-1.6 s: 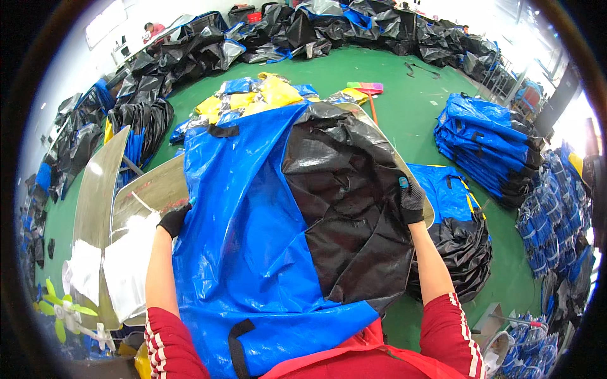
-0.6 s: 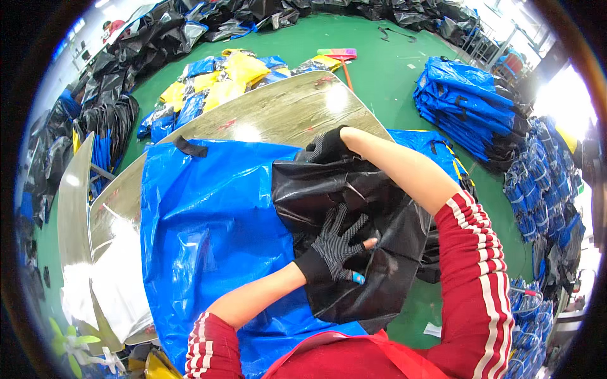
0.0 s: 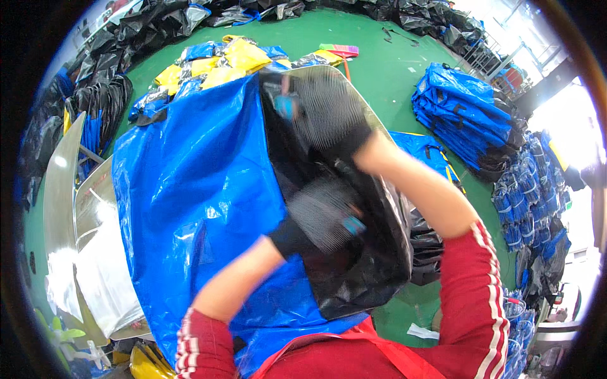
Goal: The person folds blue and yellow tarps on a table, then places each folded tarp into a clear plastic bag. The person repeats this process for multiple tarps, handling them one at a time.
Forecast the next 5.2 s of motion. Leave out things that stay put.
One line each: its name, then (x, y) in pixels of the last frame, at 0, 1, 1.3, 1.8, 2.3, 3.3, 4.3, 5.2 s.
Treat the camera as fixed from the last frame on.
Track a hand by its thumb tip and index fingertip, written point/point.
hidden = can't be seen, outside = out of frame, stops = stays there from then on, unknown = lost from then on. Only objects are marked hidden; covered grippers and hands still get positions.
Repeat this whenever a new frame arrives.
blue and black tarp: (261, 208) (259, 237) (280, 227) (267, 251) (251, 252) (256, 228) (258, 228) (281, 246)
left hand: (354, 227)/(355, 211) (138, 184)/(128, 184) (283, 241)/(295, 216) (323, 275)/(322, 245) (179, 371)/(167, 357) (140, 189)/(131, 186) (275, 210)/(276, 180) (185, 221)/(177, 206)
right hand: (291, 117)/(288, 85) (337, 176)/(338, 143) (406, 245)/(413, 242) (335, 213)/(331, 196) (343, 169)/(365, 142) (348, 144)/(371, 132) (301, 130)/(305, 116) (323, 176)/(322, 148)

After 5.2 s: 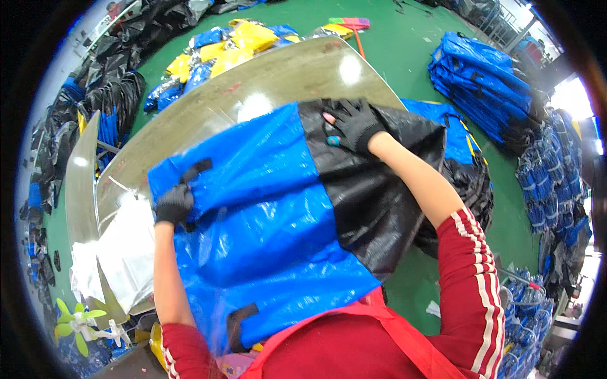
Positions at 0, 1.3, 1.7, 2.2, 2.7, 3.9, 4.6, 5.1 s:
blue and black tarp: (289, 213) (281, 185) (278, 193) (285, 192) (293, 187) (278, 185) (287, 184) (260, 189)
left hand: (197, 193)/(190, 181) (224, 264)/(226, 232) (175, 275)/(180, 276) (243, 214)/(234, 192) (304, 177)/(309, 159) (171, 240)/(164, 239) (317, 198)/(308, 157) (351, 171)/(337, 139)
right hand: (330, 141)/(327, 113) (351, 151)/(353, 147) (354, 166)/(367, 161) (361, 176)/(367, 154) (367, 219)/(370, 192) (311, 132)/(330, 128) (374, 132)/(371, 118) (333, 161)/(341, 132)

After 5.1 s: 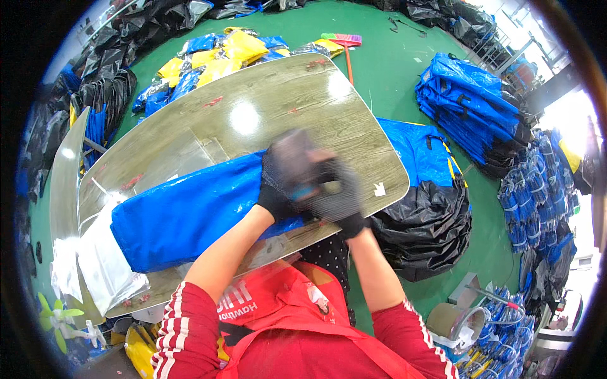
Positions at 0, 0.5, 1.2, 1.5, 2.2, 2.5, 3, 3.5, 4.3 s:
blue and black tarp: (232, 207) (202, 225) (205, 223) (205, 223) (205, 223) (205, 223) (205, 223) (205, 223) (211, 226)
left hand: (321, 195)/(310, 162) (216, 264)/(221, 259) (210, 175)/(211, 160) (204, 148)/(214, 138) (198, 149)/(225, 124) (221, 204)/(230, 176) (213, 135)/(212, 115) (226, 126)/(218, 108) (150, 237)/(124, 231)
right hand: (301, 187)/(311, 157) (239, 225)/(225, 186) (217, 192)/(214, 176) (215, 202)/(209, 190) (215, 180)/(230, 155) (245, 149)/(246, 151) (215, 188)/(219, 174) (209, 198)/(210, 184) (199, 225)/(203, 195)

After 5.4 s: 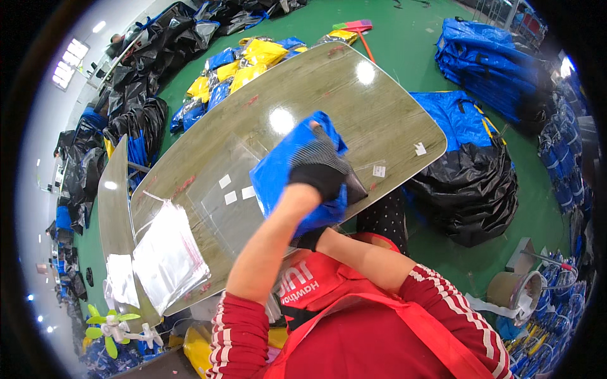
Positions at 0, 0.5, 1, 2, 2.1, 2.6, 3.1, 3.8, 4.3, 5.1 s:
blue and black tarp: (299, 180) (295, 183) (304, 189) (329, 167) (362, 138) (380, 191) (389, 208) (387, 219) (387, 216) (309, 264)
left hand: (334, 157)/(310, 132) (324, 157)/(297, 137) (343, 169)/(322, 133) (268, 126)/(273, 125) (284, 126)/(277, 106) (389, 216)/(370, 170) (296, 192)/(285, 169) (299, 217)/(295, 204) (300, 211)/(296, 206) (284, 236)/(281, 231)
right hand: (278, 222)/(276, 209) (279, 204)/(264, 203) (291, 249)/(285, 230) (360, 191)/(360, 164) (393, 172)/(387, 158) (410, 203)/(409, 183) (424, 214)/(418, 199) (419, 214)/(412, 195) (419, 210)/(413, 193) (330, 199)/(331, 206)

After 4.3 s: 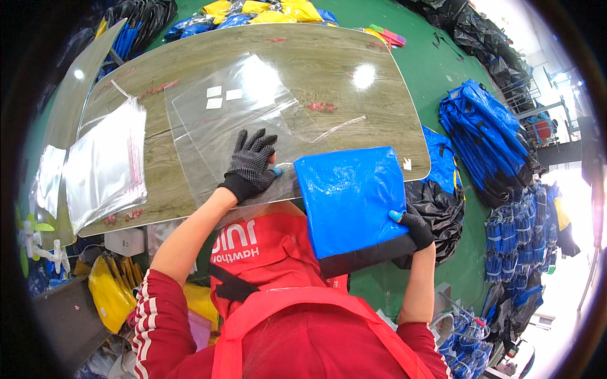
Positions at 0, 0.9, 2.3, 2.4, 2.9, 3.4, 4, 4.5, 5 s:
blue and black tarp: (353, 208) (268, 225) (275, 226) (273, 226) (275, 230) (292, 231) (287, 231) (294, 234) (286, 237)
clear plastic bag: (254, 137) (263, 140) (297, 145) (298, 145) (293, 157) (308, 156) (312, 174) (319, 190) (303, 194)
left hand: (272, 166)/(269, 160) (255, 183)/(254, 177) (240, 177)/(240, 168) (242, 174)/(243, 165) (249, 209)/(244, 202) (260, 243)/(248, 224) (255, 200)/(253, 193) (265, 261)/(254, 230) (253, 271)/(248, 238)
right hand: (390, 215)/(385, 199) (315, 167)/(310, 174) (338, 203)/(337, 201) (328, 198)/(328, 200) (347, 216)/(330, 213) (322, 251)/(324, 237) (336, 220)/(333, 211) (328, 258)/(331, 235) (322, 268)/(328, 246)

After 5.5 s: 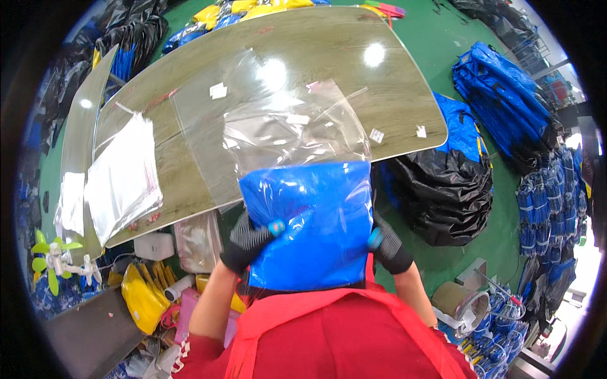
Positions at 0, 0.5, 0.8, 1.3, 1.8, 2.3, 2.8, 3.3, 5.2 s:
blue and black tarp: (308, 226) (309, 226) (308, 223) (314, 230) (300, 228) (310, 224) (302, 223) (306, 223) (302, 176)
clear plastic bag: (299, 166) (302, 175) (318, 174) (314, 175) (294, 183) (309, 193) (291, 196) (307, 197) (300, 194)
left hand: (277, 231)/(272, 204) (278, 256)/(266, 212) (281, 271)/(272, 239) (283, 239)/(277, 214) (262, 232)/(263, 214) (272, 261)/(262, 215) (260, 249)/(259, 222) (273, 256)/(262, 213) (262, 177)/(261, 139)
right hand: (357, 232)/(351, 206) (351, 241)/(348, 212) (337, 261)/(348, 235) (352, 239)/(354, 204) (336, 242)/(336, 214) (345, 241)/(344, 217) (338, 250)/(335, 220) (338, 256)/(339, 205) (355, 169)/(359, 128)

